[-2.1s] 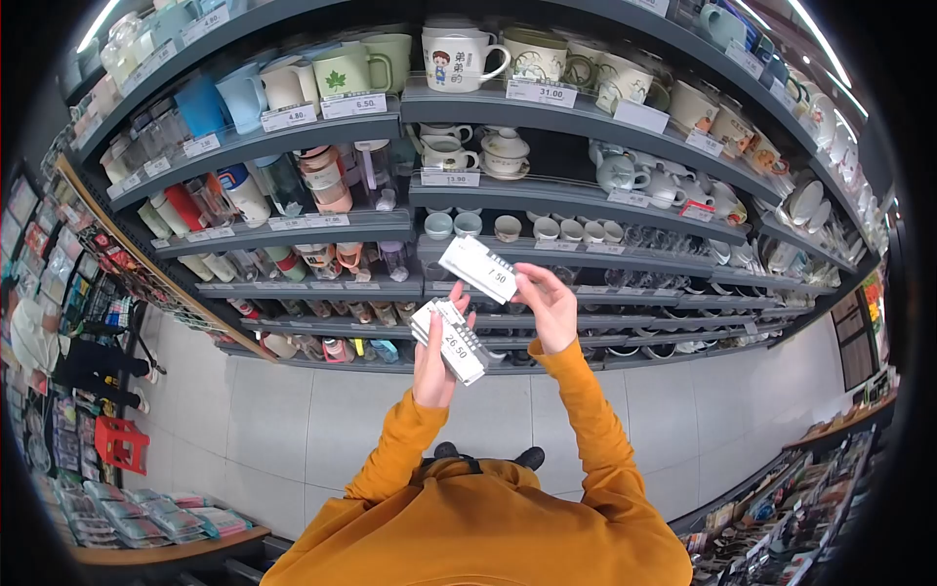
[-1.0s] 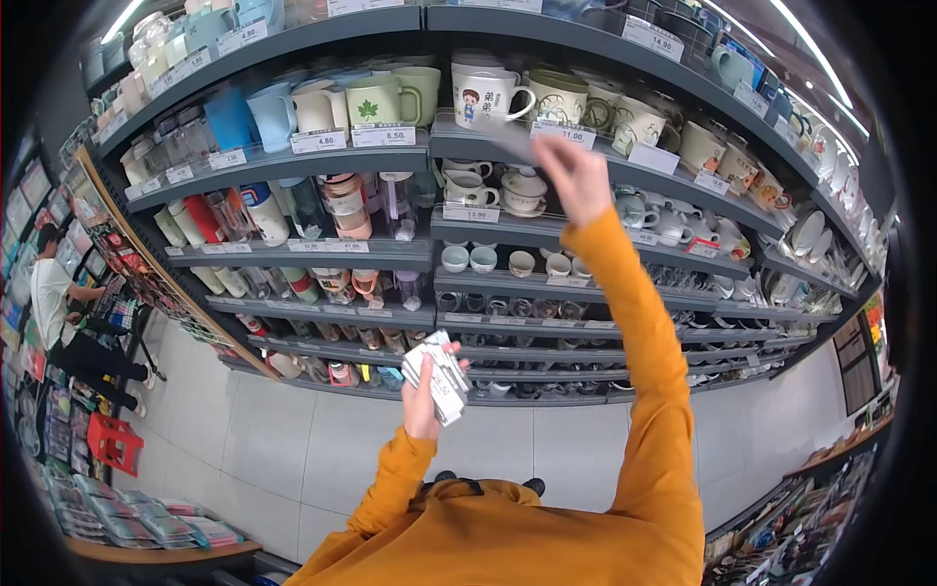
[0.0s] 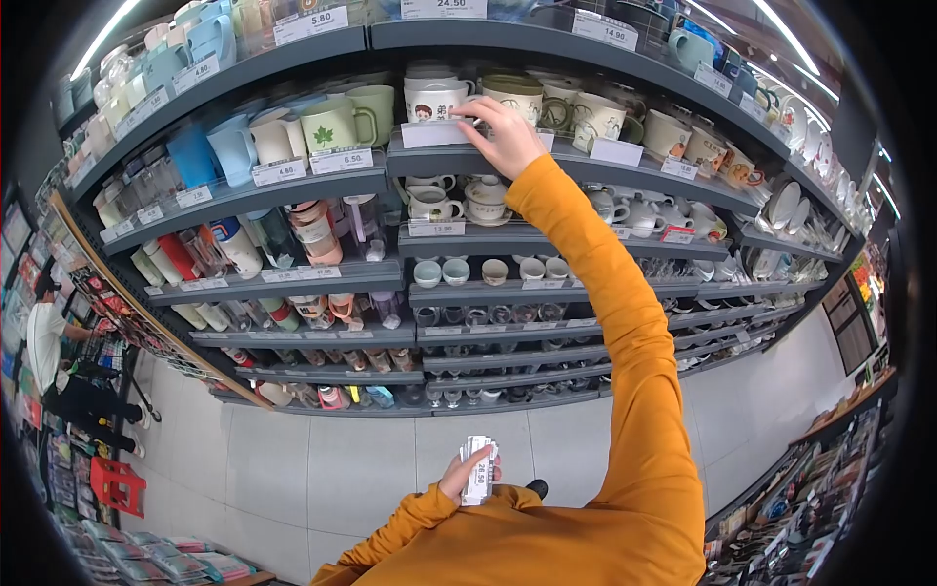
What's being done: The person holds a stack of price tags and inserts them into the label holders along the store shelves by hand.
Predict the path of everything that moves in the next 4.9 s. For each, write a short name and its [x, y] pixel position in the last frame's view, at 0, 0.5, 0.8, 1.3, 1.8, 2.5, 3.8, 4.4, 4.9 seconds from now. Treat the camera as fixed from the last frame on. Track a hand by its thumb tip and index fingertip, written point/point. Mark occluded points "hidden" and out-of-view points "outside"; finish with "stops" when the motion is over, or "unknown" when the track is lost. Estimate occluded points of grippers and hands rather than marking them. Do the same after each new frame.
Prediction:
stack of price tags: [477, 470] [480, 474] [489, 477] [438, 427] [457, 429] [481, 491] [235, 403] [246, 393] [254, 409]
white 13.80 price tag: [436, 227] [436, 227] [436, 227] [442, 202] hidden hidden hidden hidden hidden
white price tag: [321, 272] [321, 272] [321, 272] [321, 272] [321, 272] [321, 272] [300, 265] hidden hidden
left hand: [488, 449]/[495, 447] [490, 456]/[492, 442] [503, 464]/[508, 446] [429, 404]/[455, 413] [438, 408]/[470, 401] [474, 468]/[475, 458] [227, 382]/[244, 385] [238, 372]/[258, 371] [242, 386]/[261, 387]
right hand: [466, 123]/[462, 113] [514, 229]/[517, 227] [477, 234]/[478, 223] [470, 213]/[474, 209] [486, 440]/[483, 430] [494, 490]/[490, 488] [310, 264]/[316, 260] [296, 358]/[303, 362] [326, 332]/[328, 329]

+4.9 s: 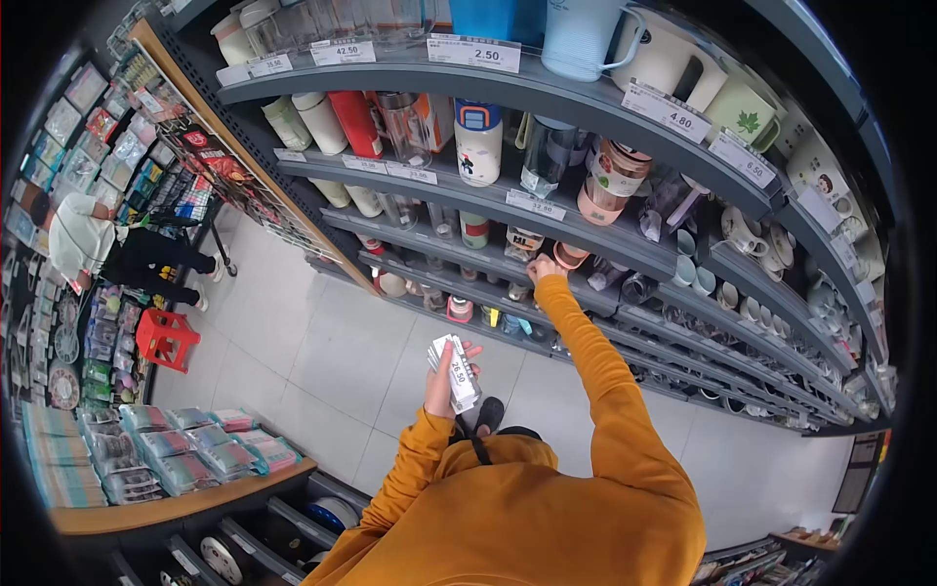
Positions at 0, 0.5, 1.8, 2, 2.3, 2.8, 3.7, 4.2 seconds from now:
stack of price tags: [455, 374] [460, 356] [333, 288] [321, 284] [322, 279] [303, 279] [280, 258] [266, 251]
white 19.80 price tag: [518, 270] [485, 328] hidden hidden hidden hidden hidden hidden
white price tag: hidden hidden hidden [424, 237] [346, 262] hidden hidden hidden
white price tag: hidden hidden hidden hidden hidden [322, 212] [272, 243] hidden
white 45.00 price tag: [290, 155] [290, 155] [290, 155] [290, 155] [290, 155] [290, 155] [290, 155] [284, 231]
left hand: [447, 343]/[468, 343] [445, 326]/[463, 328] [335, 266]/[343, 268] [322, 259]/[333, 266] [321, 253]/[335, 266] [299, 258]/[307, 257] [278, 238]/[287, 232] [254, 226]/[269, 225]
right hand: [528, 269]/[530, 267] [496, 337]/[496, 339] [422, 236]/[430, 232] [430, 241]/[437, 239] [352, 263]/[356, 264] [329, 215]/[334, 207] [284, 151]/[292, 145] [277, 236]/[281, 235]

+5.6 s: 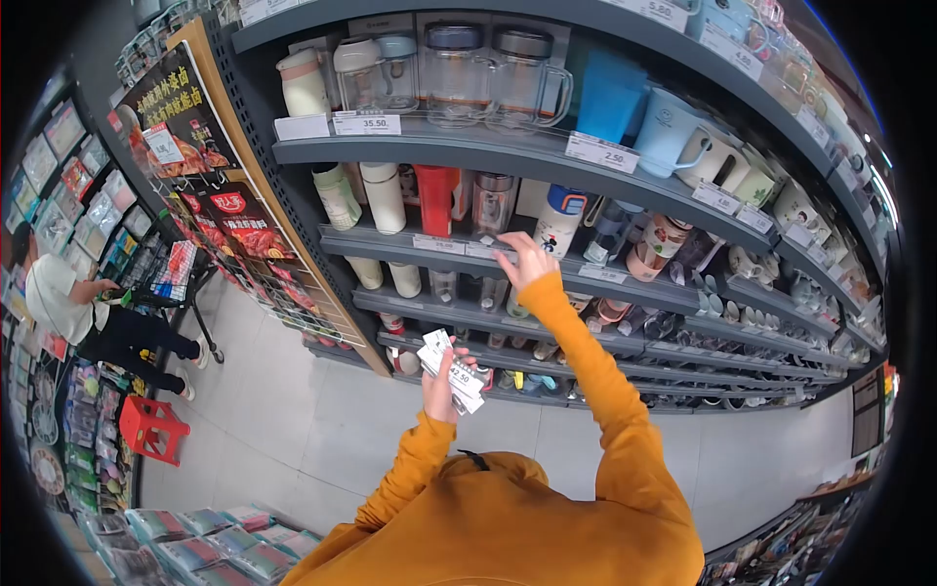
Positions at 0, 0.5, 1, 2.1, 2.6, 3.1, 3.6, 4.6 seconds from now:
stack of price tags: [454, 374] [488, 414] [490, 425] [513, 399] [607, 468] [669, 485] [683, 400] [758, 415]
white price tag: [490, 253] [493, 243] [476, 402] hidden hidden hidden hidden hidden
white 6.50 price tag: [754, 218] [754, 218] [754, 218] [754, 218] [754, 218] [753, 217] [771, 264] hidden
left hand: [449, 347]/[453, 338] [479, 388]/[487, 383] [493, 404]/[493, 396] [525, 390]/[528, 399] [616, 453]/[620, 461] [686, 470]/[684, 459] [694, 382]/[691, 365] [764, 399]/[759, 387]
right hand: [499, 253]/[505, 241] [520, 254]/[523, 251] [511, 407]/[509, 411] [533, 403]/[538, 405] [618, 442]/[605, 445] [772, 228]/[774, 216] [791, 293]/[785, 289] [831, 260]/[828, 256]

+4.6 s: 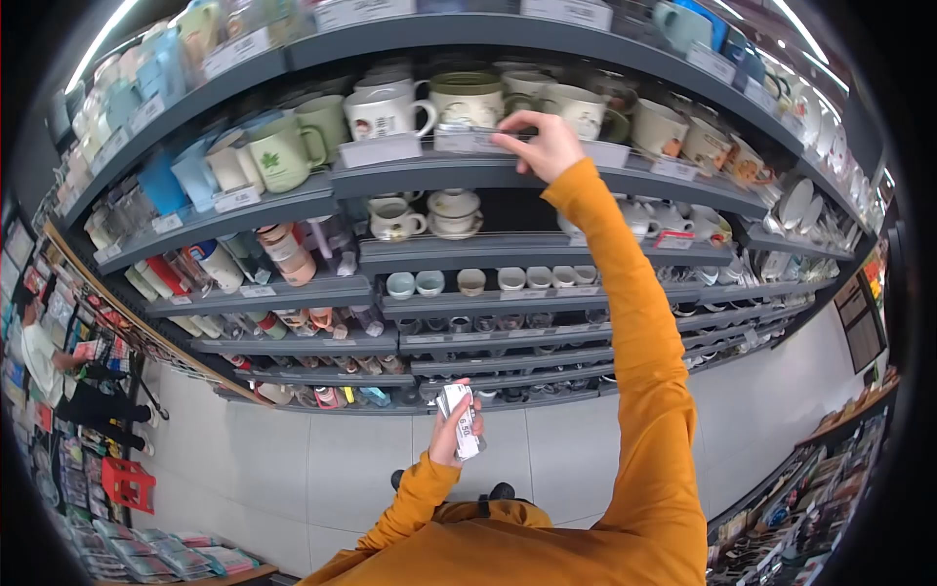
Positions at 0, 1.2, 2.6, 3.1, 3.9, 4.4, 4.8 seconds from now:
stack of price tags: [461, 420] [604, 425] [598, 370] [580, 448] [561, 474] [553, 467] [585, 462]
white 44.80 price tag: [594, 239] [594, 239] [594, 360] [578, 449] [561, 474] hidden hidden
white 6.80 price tag: [523, 293] [523, 293] [523, 293] [523, 293] [517, 294] [540, 334] [582, 461]
left hand: [463, 397]/[463, 378] [598, 412]/[591, 394] [602, 354]/[593, 344] [577, 430]/[565, 420] [546, 457]/[548, 445] [538, 452]/[535, 438] [590, 445]/[582, 434]
right hand: [497, 137]/[504, 135] [622, 435]/[619, 416] [622, 367]/[618, 368] [606, 372]/[602, 372] [534, 291]/[535, 287] [562, 330]/[563, 330] [594, 460]/[590, 464]

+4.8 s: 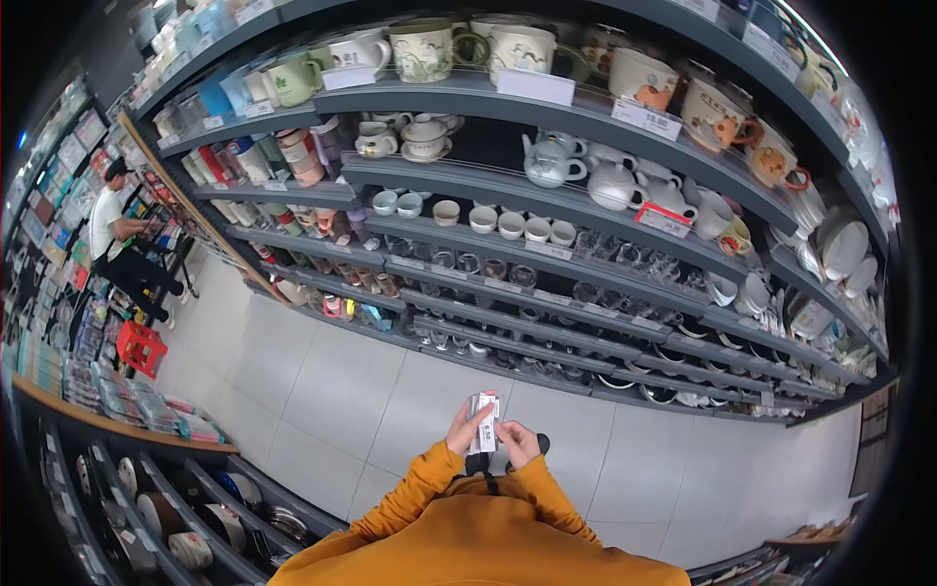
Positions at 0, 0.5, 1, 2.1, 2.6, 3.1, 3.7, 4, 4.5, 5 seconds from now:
stack of price tags: [483, 423] [482, 412] [517, 428] [726, 455] [744, 429] [745, 435] [770, 400] [783, 386] [808, 392] [825, 428]
white 6.80 price tag: [488, 423] [482, 413] [515, 428] [722, 456] [740, 430] hidden hidden hidden hidden hidden
white 15.80 price tag: hidden hidden hidden [832, 288] [819, 357] [747, 435] [770, 401] [783, 387] hidden hidden
white 16.50 price tag: hidden hidden hidden hidden hidden hidden hidden [802, 345] [813, 389] [825, 429]
left hand: [490, 405]/[492, 393] [491, 398]/[494, 380] [527, 407]/[538, 400] [736, 437]/[739, 439] [753, 409]/[752, 406] [752, 419]/[748, 413] [776, 384]/[775, 382] [790, 373]/[788, 374] [815, 378]/[811, 378] [831, 419]/[828, 415]
right hand: [496, 427]/[493, 430] [545, 392]/[545, 393] [698, 250]/[707, 243] [834, 290]/[835, 283] [823, 355]/[822, 359] [752, 429]/[752, 433] [807, 366]/[808, 364] [806, 348]/[807, 346] [817, 387]/[815, 388] [883, 353]/[884, 349]

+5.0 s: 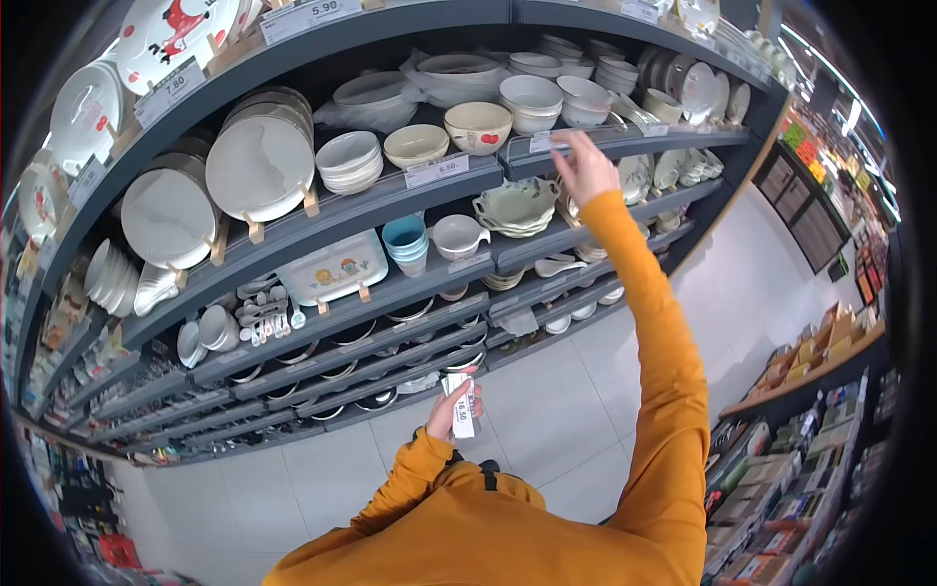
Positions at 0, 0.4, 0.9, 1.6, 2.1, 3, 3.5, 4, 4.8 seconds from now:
stack of price tags: [461, 406] [503, 379] [578, 287] [665, 260] [685, 255] [731, 260] [754, 244] [751, 255] [752, 285]
white 16.50 price tag: [463, 407] [503, 380] hidden hidden hidden hidden hidden hidden hidden
white 7.80 price tag: [548, 142] [549, 141] [579, 279] [661, 265] hidden hidden hidden hidden hidden
white 4.50 price tag: [654, 130] [654, 130] [654, 130] [659, 130] [679, 245] [728, 267] [751, 250] [746, 260] [745, 288]
left hand: [467, 384]/[476, 371] [503, 351]/[518, 345] [579, 259]/[582, 257] [662, 240]/[659, 238] [677, 234]/[672, 234] [730, 249]/[726, 247] [748, 233]/[750, 232] [747, 243]/[739, 240] [750, 277]/[737, 269]
right hand: [556, 157]/[556, 146] [563, 136]/[562, 129] [592, 273]/[595, 280] [673, 128]/[670, 125] [697, 241]/[694, 243] [722, 183]/[719, 175] [724, 179]/[724, 179] [753, 173]/[749, 169] [720, 119]/[717, 114]

